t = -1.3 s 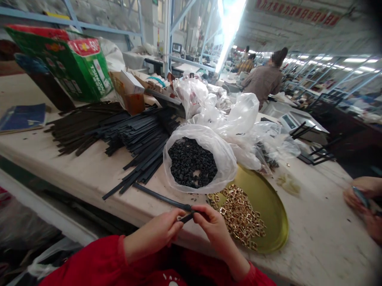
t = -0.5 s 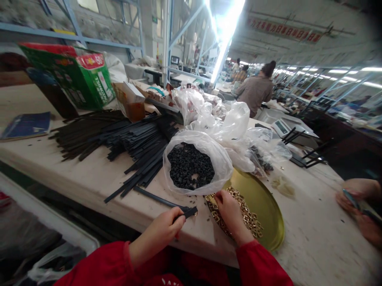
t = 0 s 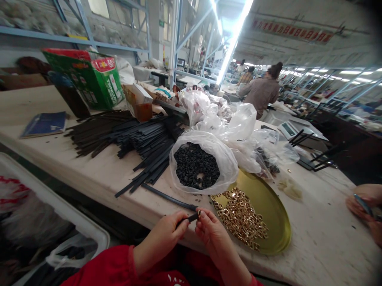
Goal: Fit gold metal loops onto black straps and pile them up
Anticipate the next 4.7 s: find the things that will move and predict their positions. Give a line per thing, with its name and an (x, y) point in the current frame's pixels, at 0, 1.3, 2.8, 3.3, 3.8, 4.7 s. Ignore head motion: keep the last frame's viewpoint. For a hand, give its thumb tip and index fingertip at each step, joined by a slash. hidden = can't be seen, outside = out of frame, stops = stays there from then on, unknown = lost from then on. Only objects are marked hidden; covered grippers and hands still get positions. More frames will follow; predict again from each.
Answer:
black strap: (190, 218) (197, 222) (188, 196) (186, 209) (184, 212) (182, 220)
gold metal loop: (198, 212) (189, 222) hidden hidden (180, 210) (188, 218)
small black keeper ring: hidden hidden (195, 193) (189, 208) (186, 211) hidden
left hand: (190, 223)/(192, 231) (191, 225)/(186, 231) (187, 198)/(186, 206) (186, 213)/(184, 221) (181, 215)/(186, 210) (186, 220)/(182, 221)
right hand: (200, 214)/(198, 211) (192, 227)/(191, 226) (195, 195)/(191, 198) (190, 211)/(191, 214) (188, 213)/(188, 213) (191, 221)/(188, 222)

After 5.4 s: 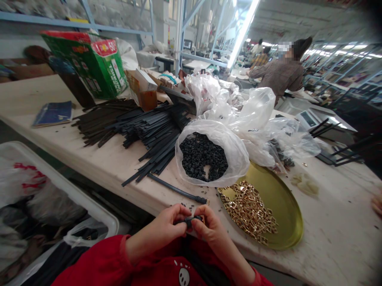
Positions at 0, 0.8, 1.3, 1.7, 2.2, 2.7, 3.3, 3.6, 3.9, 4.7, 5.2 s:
black strap: (190, 222) (193, 236) (192, 237) (194, 204) (177, 185) (184, 184) stops
black strap: hidden hidden hidden hidden (163, 159) (182, 201) (169, 189) (168, 183) (165, 189) (167, 208) (171, 202)
left hand: (188, 229)/(194, 220) (187, 240)/(196, 232) (188, 241)/(190, 250) (196, 208)/(192, 212) (164, 154)/(164, 154) (188, 220)/(190, 216) (179, 172)/(184, 172) (184, 160)/(188, 163) (185, 169)/(187, 171) (177, 184)/(182, 176) (180, 181)/(185, 174)
right hand: (193, 218)/(196, 220) (194, 235)/(192, 236) (197, 234)/(190, 228) (198, 207)/(194, 203) (201, 192)/(201, 189) (181, 202)/(183, 208) (217, 163)/(216, 159) (211, 169)/(210, 170) (210, 169)/(207, 166) (209, 170)/(207, 171) (205, 170)/(206, 168)

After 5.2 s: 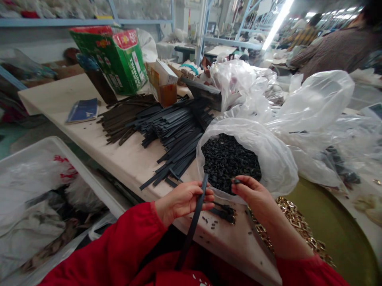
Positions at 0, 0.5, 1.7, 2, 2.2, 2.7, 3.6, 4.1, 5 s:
black strap: (195, 221) (219, 204) (215, 195) (218, 193) (221, 200) (234, 231) (230, 236) (236, 237) (232, 248)
gold metal loop: hidden hidden hidden hidden hidden (260, 219) (240, 232) (228, 238) (224, 238)
small black keeper ring: (235, 181) (234, 201) hidden hidden hidden hidden hidden hidden hidden
left hand: (205, 195)/(211, 186) (223, 208)/(223, 216) (216, 198)/(214, 208) (221, 197)/(218, 205) (222, 204)/(220, 213) (232, 237)/(232, 247) (226, 241)/(228, 254) (230, 246)/(229, 254) (227, 245)/(221, 253)
right hand: (236, 182)/(235, 178) (238, 203)/(237, 200) (271, 169)/(269, 169) (276, 210)/(275, 215) (263, 219)/(260, 217) (260, 226)/(263, 225) (242, 237)/(241, 228) (236, 241)/(232, 245) (229, 248)/(229, 249)

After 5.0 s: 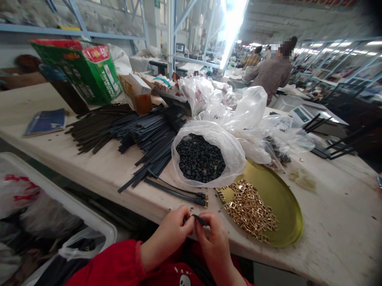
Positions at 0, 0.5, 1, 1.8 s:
black strap: (199, 220) (194, 201) (189, 188) (196, 197)
small black keeper ring: hidden hidden (213, 169) (201, 196)
left hand: (194, 218)/(190, 225) (196, 203)/(196, 205) (192, 190)/(192, 195) (194, 201)/(195, 206)
right hand: (196, 221)/(197, 222) (210, 184)/(205, 182) (211, 169)/(210, 169) (201, 197)/(204, 199)

